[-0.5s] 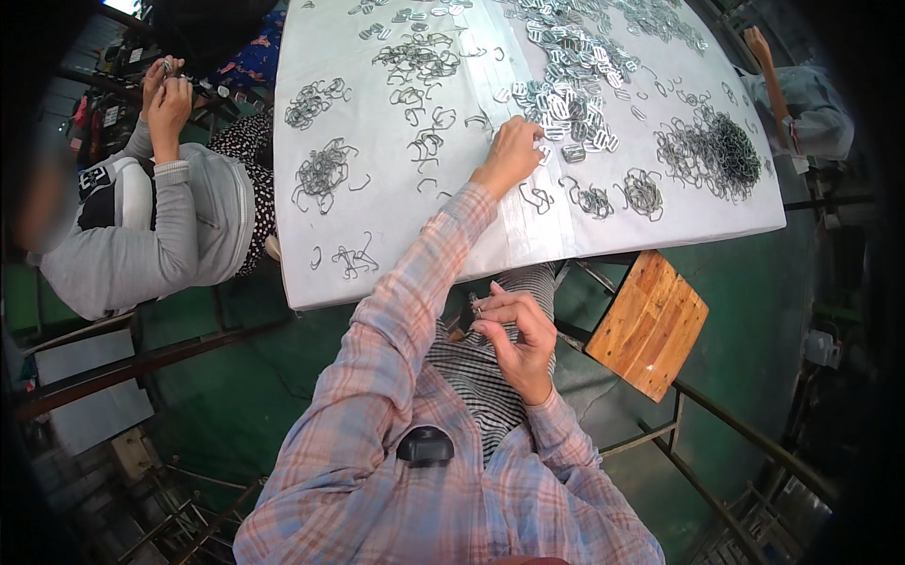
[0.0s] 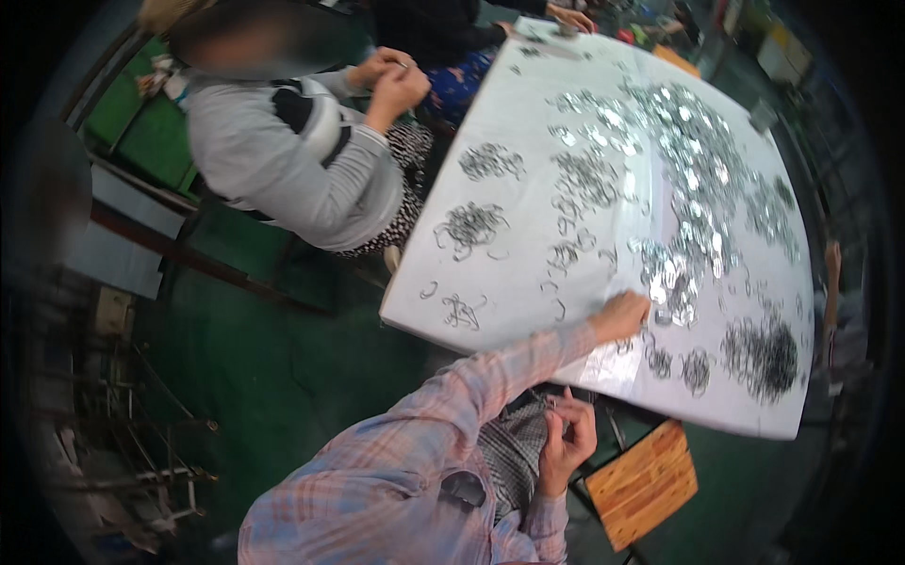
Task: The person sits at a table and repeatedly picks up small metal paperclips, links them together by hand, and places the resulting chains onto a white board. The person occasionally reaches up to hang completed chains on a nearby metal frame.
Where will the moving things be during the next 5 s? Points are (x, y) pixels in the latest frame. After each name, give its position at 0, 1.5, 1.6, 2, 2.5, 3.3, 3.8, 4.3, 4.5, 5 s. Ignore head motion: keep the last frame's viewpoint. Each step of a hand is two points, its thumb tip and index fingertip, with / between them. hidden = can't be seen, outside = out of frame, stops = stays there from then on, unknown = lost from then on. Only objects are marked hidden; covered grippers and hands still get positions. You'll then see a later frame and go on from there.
chain of linked metal clips: (549, 404) (516, 398) (515, 396) (509, 393) (521, 402) (548, 403) (536, 398) (525, 395) (521, 396) (512, 403)
bent wire hook: (608, 258) (601, 262) (600, 263) (575, 360) (542, 416) hidden hidden hidden hidden hidden
flat slotted metal clip: hidden hidden hidden hidden hidden hidden (544, 366) (532, 389) (529, 398) (521, 394)
bent wire hook: hidden hidden hidden (599, 272) (599, 272) (599, 272) (599, 272) (599, 272) (599, 272) (582, 316)
left hand: (635, 323)/(638, 318) (511, 422)/(520, 415) (510, 422)/(520, 415) (509, 413)/(512, 404) (509, 416)/(511, 407) (628, 244)/(627, 239) (538, 361)/(544, 348) (519, 389)/(530, 382) (518, 394)/(529, 392) (509, 396)/(518, 386)
right hand: (548, 411)/(553, 411) (603, 254)/(609, 252) (605, 256)/(610, 254) (581, 356)/(579, 357) (533, 419)/(545, 420) (534, 425)/(544, 425) (541, 402)/(549, 402) (533, 398)/(544, 393) (599, 304)/(600, 297) (590, 322)/(588, 315)

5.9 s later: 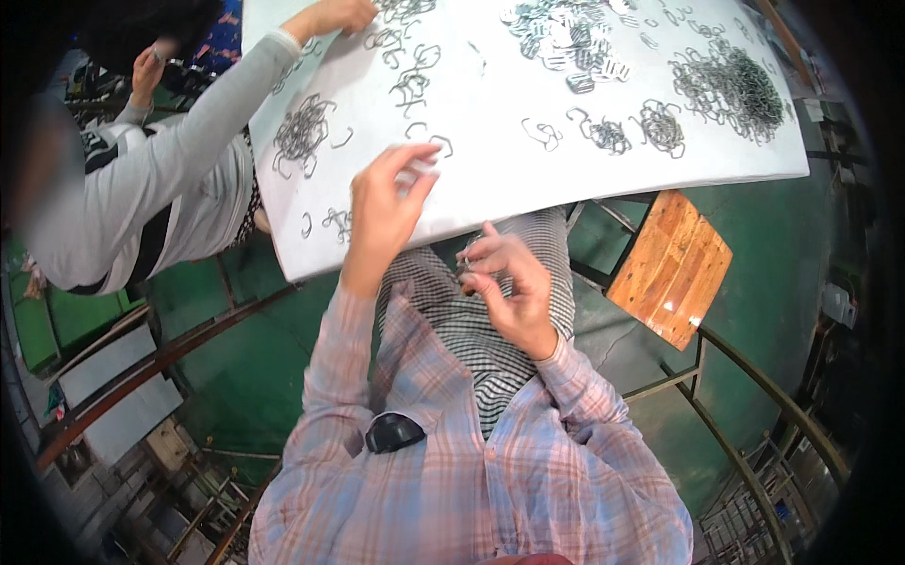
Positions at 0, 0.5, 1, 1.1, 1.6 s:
dull gray slotted metal clip: (580, 83) (568, 87) (544, 82) (445, 89) (367, 159)
left hand: (441, 177)/(445, 147) (558, 85)/(556, 73) (536, 92)/(530, 84) (447, 105)/(444, 97) (483, 84)/(485, 74)
right hand: (465, 276)/(477, 273) (476, 274)/(486, 270) (471, 285)/(481, 281) (467, 292)/(477, 286) (463, 294)/(470, 286)

